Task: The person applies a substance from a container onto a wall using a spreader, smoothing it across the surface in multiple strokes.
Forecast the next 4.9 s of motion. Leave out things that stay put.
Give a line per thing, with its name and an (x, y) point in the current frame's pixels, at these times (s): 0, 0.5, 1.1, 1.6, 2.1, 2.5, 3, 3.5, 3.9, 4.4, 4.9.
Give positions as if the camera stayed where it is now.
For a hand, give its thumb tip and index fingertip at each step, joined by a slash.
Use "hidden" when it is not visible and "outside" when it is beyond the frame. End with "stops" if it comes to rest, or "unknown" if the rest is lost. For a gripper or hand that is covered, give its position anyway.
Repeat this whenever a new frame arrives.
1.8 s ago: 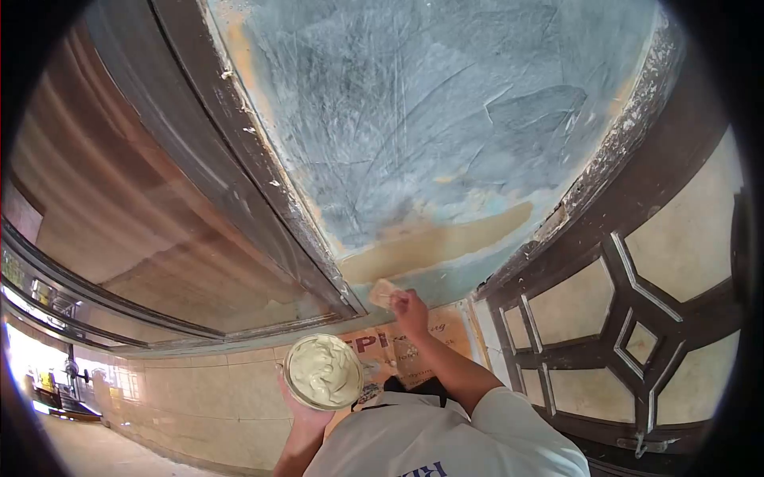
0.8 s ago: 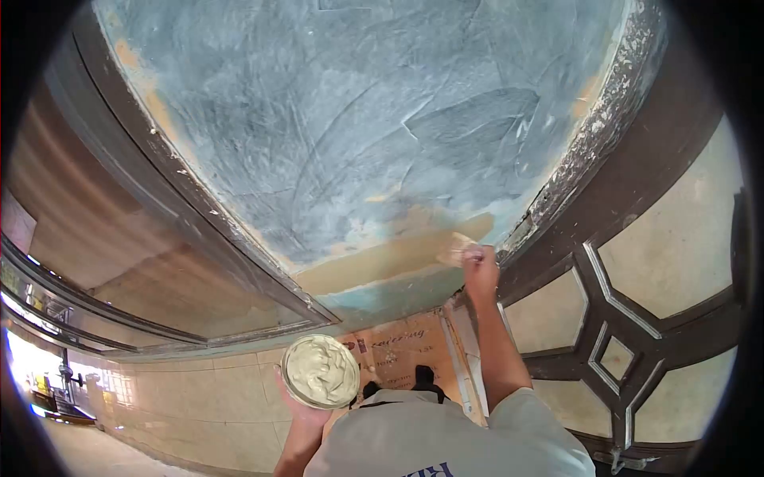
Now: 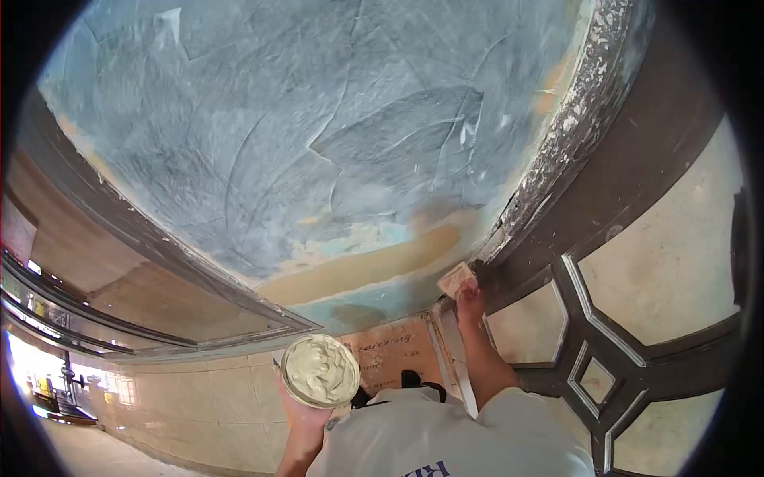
round tub of cream putty: (320, 371) (349, 360) (357, 362) (344, 370) (331, 378) (320, 375) (320, 369) (328, 369) (336, 369) (352, 363) (334, 362)
putty-smeared pink spreader: (457, 280) (435, 253) (429, 264) (414, 285) (368, 291) (361, 288) (374, 289) (439, 276) (441, 274) (440, 272) (414, 298)
left hand: (276, 367)/(308, 344) (302, 357)/(335, 333) (311, 363)/(340, 338) unknown
right hand: (461, 287)/(462, 289) (441, 258)/(443, 259) (432, 269)/(435, 268) (417, 293)/(416, 292) (368, 296)/(370, 293) (374, 290)/(384, 280) (387, 296)/(394, 288) (447, 281)/(456, 278) (447, 275)/(450, 280) (445, 272)/(448, 276) (431, 301)/(431, 294)

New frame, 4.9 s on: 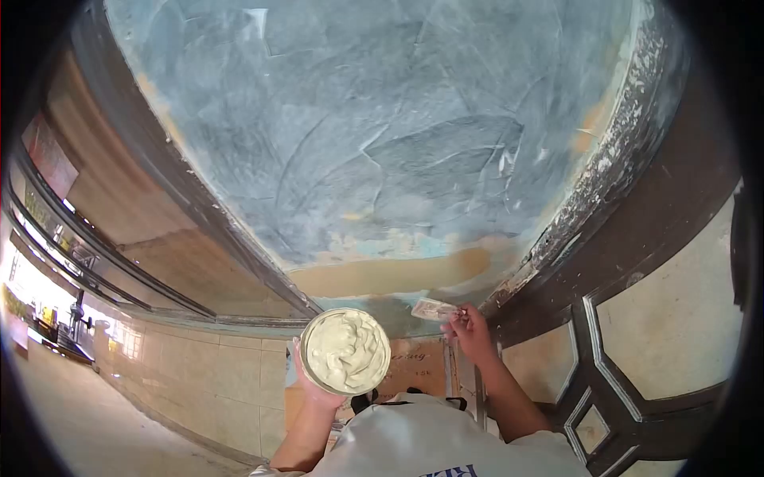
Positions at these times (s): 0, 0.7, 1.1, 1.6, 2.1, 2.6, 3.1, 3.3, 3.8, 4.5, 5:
round tub of cream putty: (345, 351) (279, 340) (251, 334) (262, 342) (263, 351) (243, 356) (242, 352) (240, 350) (240, 348) (239, 355) (240, 354)
putty-smeared pink spreader: (434, 311) (325, 322) (284, 349) (253, 328) (330, 320) (304, 295) (303, 296) (307, 314) (333, 331) (312, 283) (314, 290)
left hand: (299, 339)/(337, 318) (234, 330)/(271, 308) (212, 330)/(242, 303) (228, 329)/(264, 310) (232, 333)/(262, 323) (213, 343)/(241, 331) (213, 340)/(240, 329) (212, 338)/(238, 326) (212, 335)/(239, 323) (210, 344)/(235, 332) (212, 343)/(238, 331)
right hand: (450, 317)/(451, 311) (350, 351)/(341, 344) (308, 373)/(290, 361) (271, 359)/(257, 346) (346, 319)/(349, 316) (313, 298)/(315, 296) (311, 298)/(315, 301) (317, 312)/(325, 316) (345, 329)/(345, 326) (310, 291)/(314, 290) (313, 297)/(321, 296)

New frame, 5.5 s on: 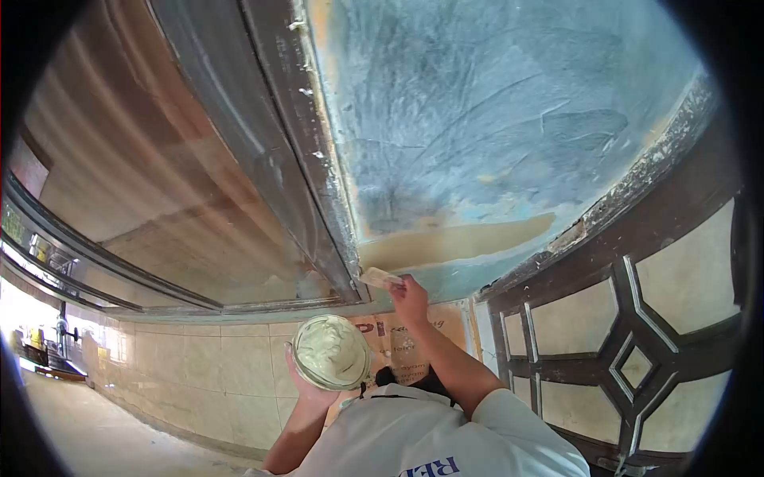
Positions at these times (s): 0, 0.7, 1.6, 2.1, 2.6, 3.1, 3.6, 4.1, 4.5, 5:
round tub of cream putty: (347, 352) (388, 343) (371, 374) (379, 364) (387, 355) (416, 355) (448, 339) (469, 339) (475, 341) (479, 342)
putty-smeared pink spreader: (381, 279) (411, 263) (407, 259) (384, 265) (431, 289) (523, 245) (512, 236) (527, 237) (509, 261) (485, 270)
right hand: (393, 284)/(400, 282) (431, 268)/(438, 266) (419, 268)/(425, 271) (402, 273)/(409, 271) (443, 292)/(447, 292) (530, 249)/(532, 252) (526, 242)/(530, 241) (536, 244)/(534, 246) (514, 266)/(510, 266) (489, 270)/(486, 271)

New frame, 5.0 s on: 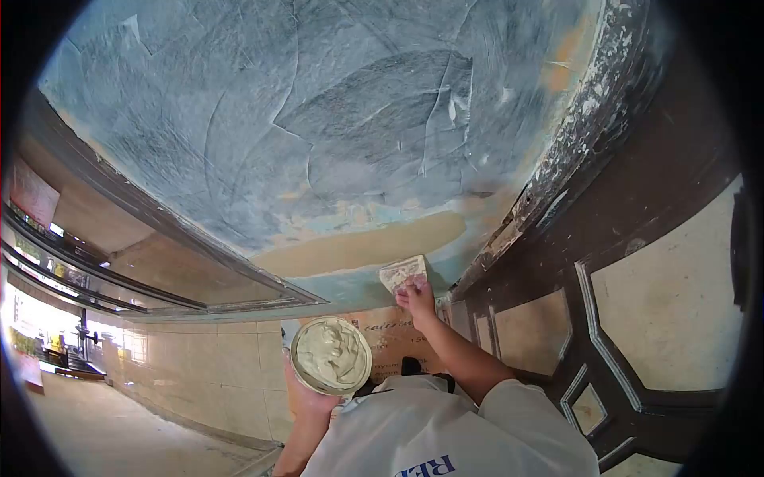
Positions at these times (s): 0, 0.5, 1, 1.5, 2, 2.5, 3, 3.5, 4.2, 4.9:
round tub of cream putty: (331, 357) (325, 358) (317, 358) (325, 347) (327, 358) (321, 346) (277, 343) (218, 339) (236, 357) (280, 358)
putty-smeared pink spreader: (403, 275) (402, 273) (384, 255) (442, 260) (442, 274) (439, 280) (356, 285) (249, 301) (209, 309) (327, 305)
left hand: (283, 350)/(321, 326) (278, 354)/(313, 331) (272, 351)/(305, 330) (286, 339)/(315, 320) (281, 353)/(313, 332) (273, 341)/(309, 317) (231, 340)/(262, 310) (178, 350)/(204, 309) (193, 331)/(229, 311) (238, 331)/(284, 324)
right hand: (405, 276)/(407, 277) (405, 275)/(408, 275) (394, 263)/(402, 261) (452, 263)/(457, 265) (450, 277)/(451, 278) (450, 286)/(452, 287) (374, 294)/(379, 282) (279, 334)/(267, 331) (241, 333)/(222, 335) (342, 314)/(346, 303)

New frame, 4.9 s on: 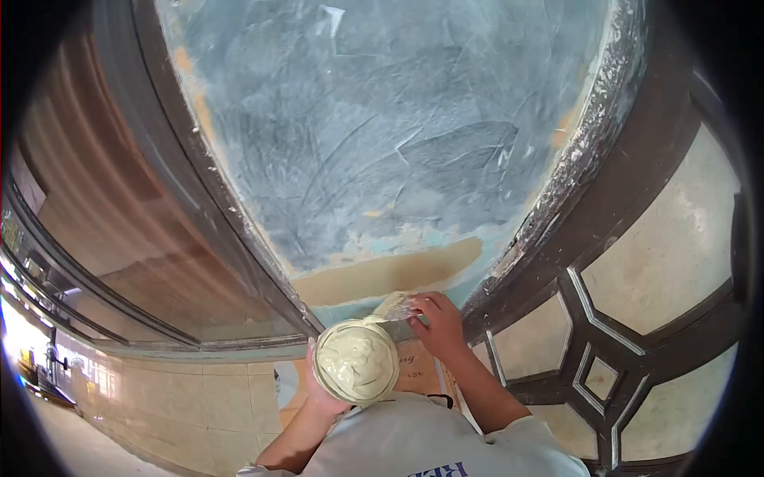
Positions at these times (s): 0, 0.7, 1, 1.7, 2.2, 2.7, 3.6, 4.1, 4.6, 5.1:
round tub of cream putty: (356, 361) (382, 354) (401, 346) (392, 351) (398, 348) (396, 351) (402, 355) (399, 358) (405, 359) (406, 362)
putty-smeared pink spreader: (396, 309) (463, 283) (443, 293) (439, 295) (443, 304) (470, 299) (449, 291) (447, 293) (454, 292) (460, 294)
left hand: (309, 339)/(359, 328) (339, 343)/(372, 327) (359, 340)/(394, 319) (351, 342)/(383, 326) (364, 341)/(388, 326) (358, 346)/(385, 328) (362, 346)/(390, 331) (357, 348)/(388, 334) (366, 348)/(396, 332) (366, 351)/(397, 335)
right hand: (410, 316)/(416, 304) (475, 286)/(471, 290) (454, 292)/(451, 297) (448, 297)/(450, 301) (450, 305)/(453, 308) (470, 299)/(472, 302) (457, 293)/(455, 295) (452, 295)/(450, 298) (458, 295)/(456, 294) (464, 298)/(461, 298)

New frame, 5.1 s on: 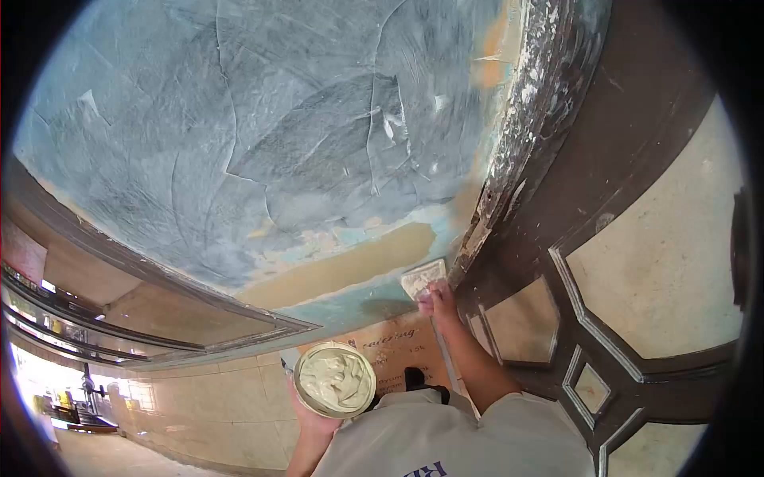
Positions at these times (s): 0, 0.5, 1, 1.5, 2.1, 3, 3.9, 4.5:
round tub of cream putty: (334, 380) (334, 382) (340, 376) (328, 370) (315, 369) (265, 377) (236, 385) (209, 390)
putty-smeared pink spreader: (425, 280) (432, 294) (410, 256) (404, 245) (383, 246) (334, 269) (273, 314) (228, 304)
left hand: (289, 372)/(325, 352) (287, 375)/(324, 354) (293, 370)/(326, 349) (283, 366)/(316, 342) (268, 364)/(306, 340) (228, 366)/(256, 349) (209, 375)/(230, 360) (186, 393)/(205, 371)
right hand: (430, 284)/(427, 284) (439, 297)/(442, 296) (432, 265)/(424, 257) (431, 256)/(421, 249) (408, 264)/(394, 254) (353, 290)/(335, 279) (293, 320)/(279, 315) (245, 317)/(235, 307)

